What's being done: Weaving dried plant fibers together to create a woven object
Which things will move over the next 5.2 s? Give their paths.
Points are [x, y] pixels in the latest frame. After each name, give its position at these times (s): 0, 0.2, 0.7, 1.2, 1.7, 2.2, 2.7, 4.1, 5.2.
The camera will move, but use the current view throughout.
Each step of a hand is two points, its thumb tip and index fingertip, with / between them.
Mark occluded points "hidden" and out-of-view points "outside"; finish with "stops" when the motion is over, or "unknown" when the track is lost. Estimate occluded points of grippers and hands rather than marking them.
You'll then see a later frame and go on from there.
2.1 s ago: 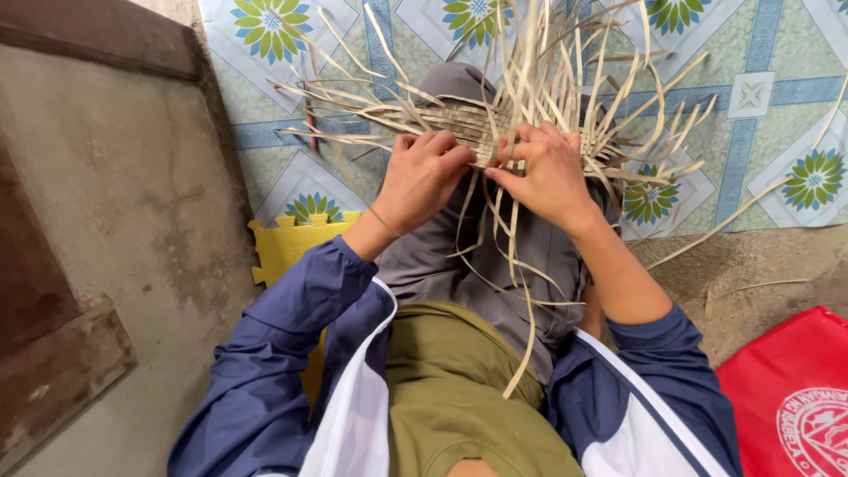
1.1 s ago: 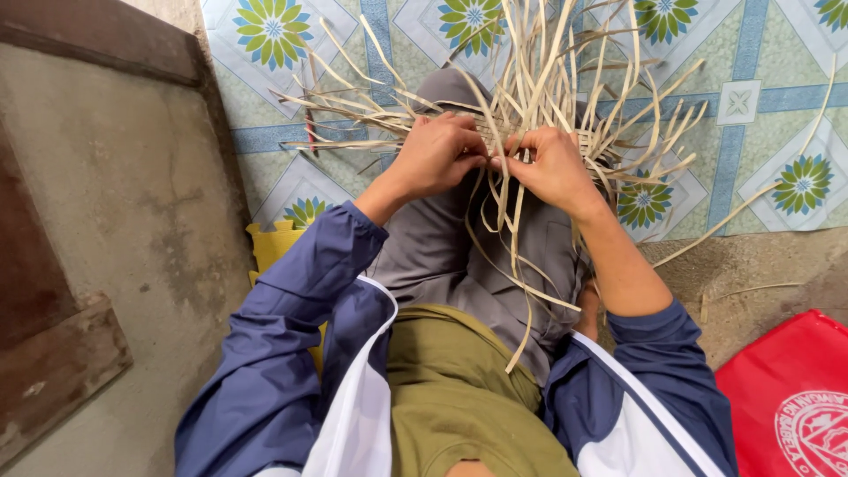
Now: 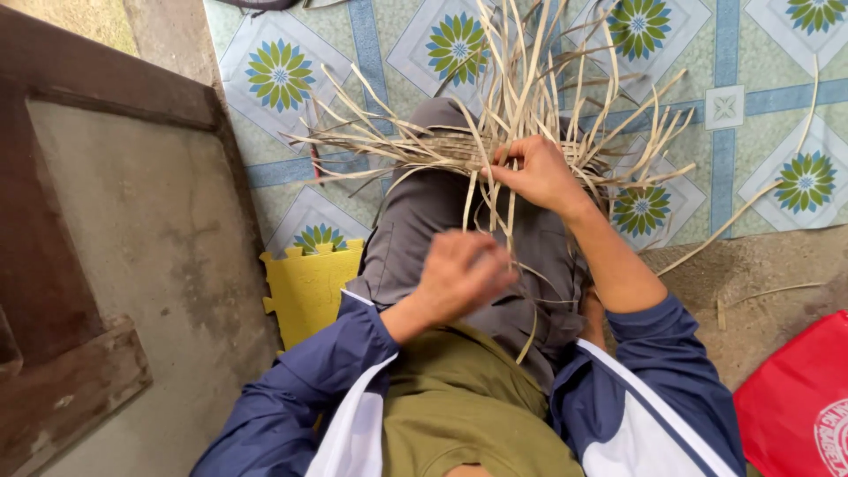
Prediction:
partly woven mat of dried fiber strips: [493, 148] [495, 149] [498, 150] [498, 151] [501, 157] [510, 157] [518, 157] [501, 162] [508, 162]
left hand: [512, 272]/[505, 259] [511, 226]/[487, 205] [521, 267]/[529, 270] [466, 182]/[466, 171] [467, 192]/[477, 183] [489, 176]/[491, 170] [512, 175]/[498, 169] [443, 150]/[452, 157] [499, 193]/[490, 182]
right hand: [482, 176]/[488, 171] [483, 177]/[489, 170] [478, 177]/[486, 171] [480, 177]/[487, 171] [479, 182]/[485, 173] [516, 151]/[514, 137] [534, 187]/[538, 182] [513, 187]/[514, 178] [517, 192]/[526, 167]

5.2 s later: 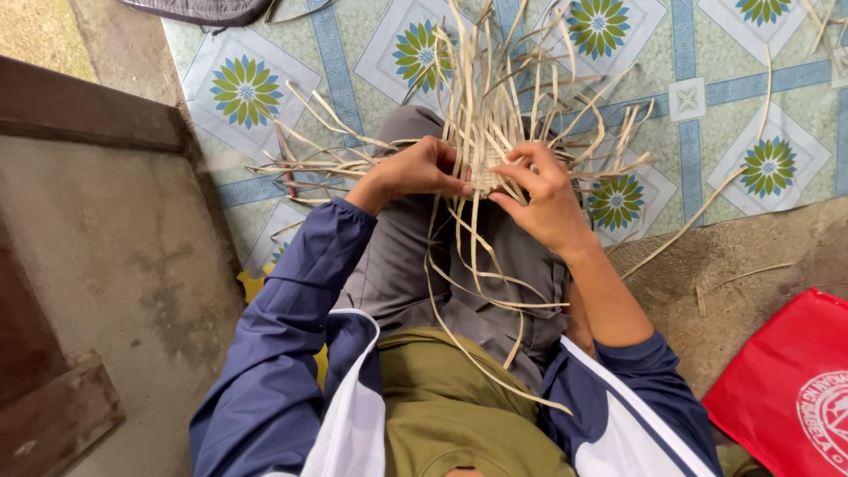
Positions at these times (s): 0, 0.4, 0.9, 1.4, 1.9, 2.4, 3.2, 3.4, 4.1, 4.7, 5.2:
left hand: [473, 195]/[463, 184] [475, 200]/[472, 185] [482, 201]/[475, 195] [477, 200]/[470, 195] [478, 206]/[473, 198] [471, 207]/[466, 200] [475, 206]/[472, 197] [474, 205]/[473, 196] [473, 205]/[470, 196] [469, 218]/[469, 205] [468, 220]/[467, 207]
right hand: [491, 193]/[497, 168] [479, 223]/[538, 156] [475, 215]/[502, 157] [465, 219]/[500, 146] [465, 214]/[491, 152] [461, 214]/[467, 160] [466, 211]/[462, 210] [466, 211]/[465, 209] [471, 214]/[466, 213] [469, 210]/[466, 199] [474, 223]/[472, 228]

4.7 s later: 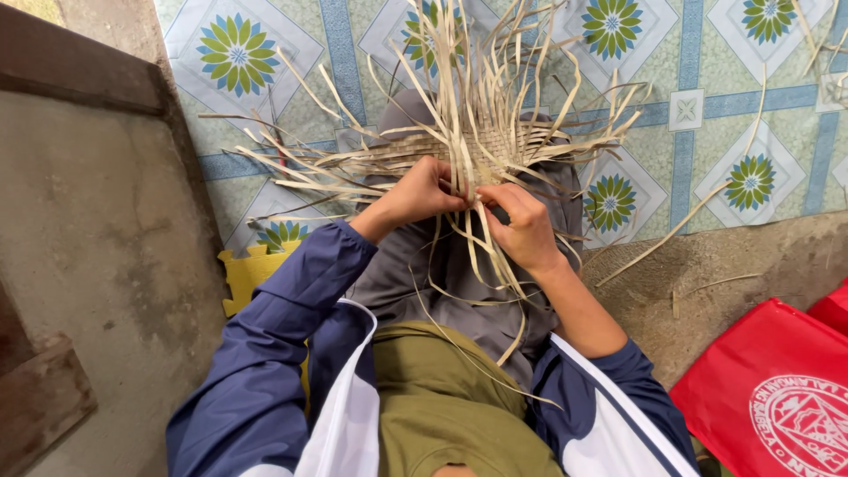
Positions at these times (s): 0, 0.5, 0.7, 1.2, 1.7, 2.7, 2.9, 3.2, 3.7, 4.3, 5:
partly woven mat of dried fiber strips: [484, 150] [487, 152] [488, 150] [494, 172] [506, 177] [490, 175] [490, 175] [489, 172] [493, 170] stops
left hand: [475, 211]/[475, 197] [474, 213]/[473, 199] [479, 211]/[479, 193] [488, 229]/[492, 207] [485, 227]/[483, 196] [472, 233]/[461, 226] [469, 229]/[462, 227] [466, 229]/[461, 228] [478, 227]/[475, 216] [478, 233]/[471, 215] [472, 226]/[476, 205]
right hand: [479, 204]/[478, 192] [483, 217]/[480, 222] [484, 219]/[480, 222] [497, 190]/[494, 188] [473, 269]/[477, 255] [477, 224]/[474, 221] [482, 220]/[478, 216] [481, 219]/[478, 213] [478, 218]/[483, 214] [464, 232]/[466, 222] [469, 230]/[470, 230]

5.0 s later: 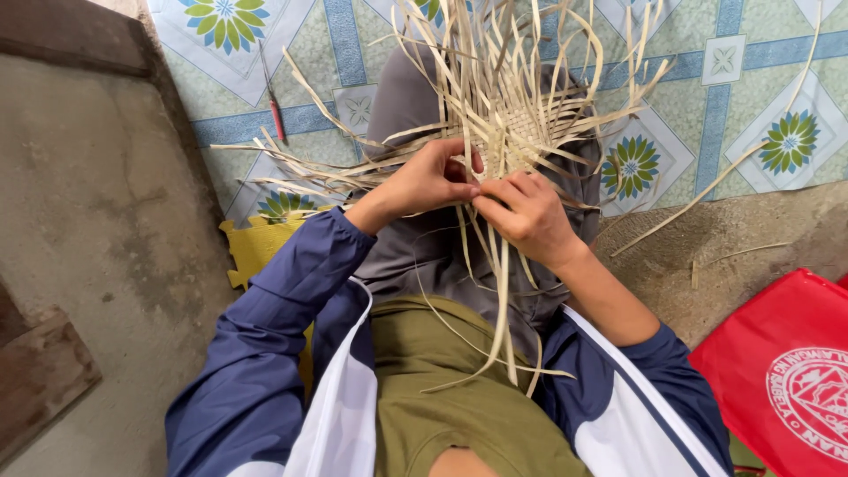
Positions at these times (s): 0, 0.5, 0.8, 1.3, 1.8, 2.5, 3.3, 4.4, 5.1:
left hand: [479, 193]/[483, 172] [471, 193]/[471, 189] [480, 194]/[478, 184] [486, 201]/[485, 173] [483, 194]/[485, 183] [479, 192]/[488, 181] [510, 193]/[499, 177] [519, 177]/[508, 171] [525, 199]/[512, 186]
right hand: [475, 198]/[476, 199] [484, 187]/[481, 187] [485, 186]/[482, 188] [479, 189]/[490, 174] [459, 245]/[474, 217] [666, 296]/[582, 251] [485, 154]/[501, 154] [505, 194]/[518, 187] [516, 184]/[525, 174]

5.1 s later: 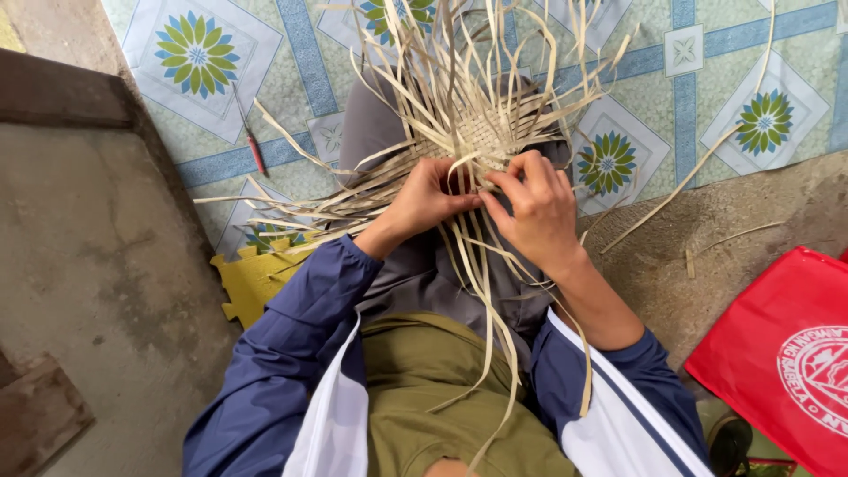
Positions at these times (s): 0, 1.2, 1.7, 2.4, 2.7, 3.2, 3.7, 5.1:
partly woven mat of dried fiber strips: [474, 138] [466, 146] [467, 141] [470, 144] [460, 146] [442, 155] [439, 165] [442, 165]
left hand: [495, 205]/[482, 193] [332, 62]/[334, 70] [513, 197]/[508, 170] [453, 208]/[442, 203] [439, 187]/[425, 190] [429, 193]/[428, 198] [425, 208]/[426, 205] [430, 198]/[432, 201]
right hand: [484, 191]/[491, 180] [484, 193]/[482, 195] [482, 192]/[486, 179] [543, 137]/[546, 123] [517, 133]/[518, 123] [431, 215]/[448, 125] [437, 209]/[438, 138] [440, 207]/[443, 134]

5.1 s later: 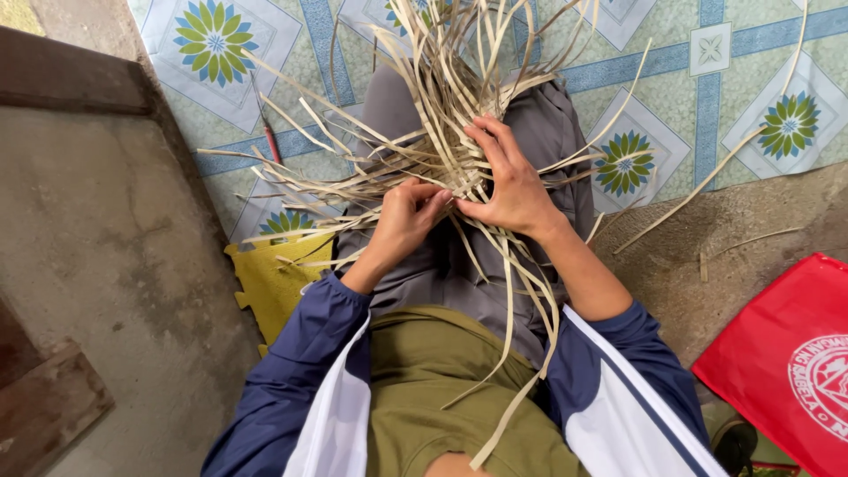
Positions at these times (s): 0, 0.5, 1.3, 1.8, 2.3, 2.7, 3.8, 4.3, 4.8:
partly woven mat of dried fiber strips: [461, 162] [462, 159] [466, 158] [460, 143] stops
left hand: [447, 195]/[449, 198] [450, 199]/[447, 197] [454, 198]/[456, 192] [453, 199]/[455, 193] [454, 199]/[455, 194] [455, 199]/[457, 196] [459, 197]/[458, 199] [466, 207]/[462, 207] [467, 197]/[468, 197]
right hand: [458, 204]/[464, 130] [456, 198]/[465, 131] [454, 205]/[465, 135] [450, 182]/[450, 176] [445, 186]/[455, 179] [454, 211]/[460, 207] [460, 209]/[460, 205] [450, 188]/[467, 175] [470, 201]/[478, 193]

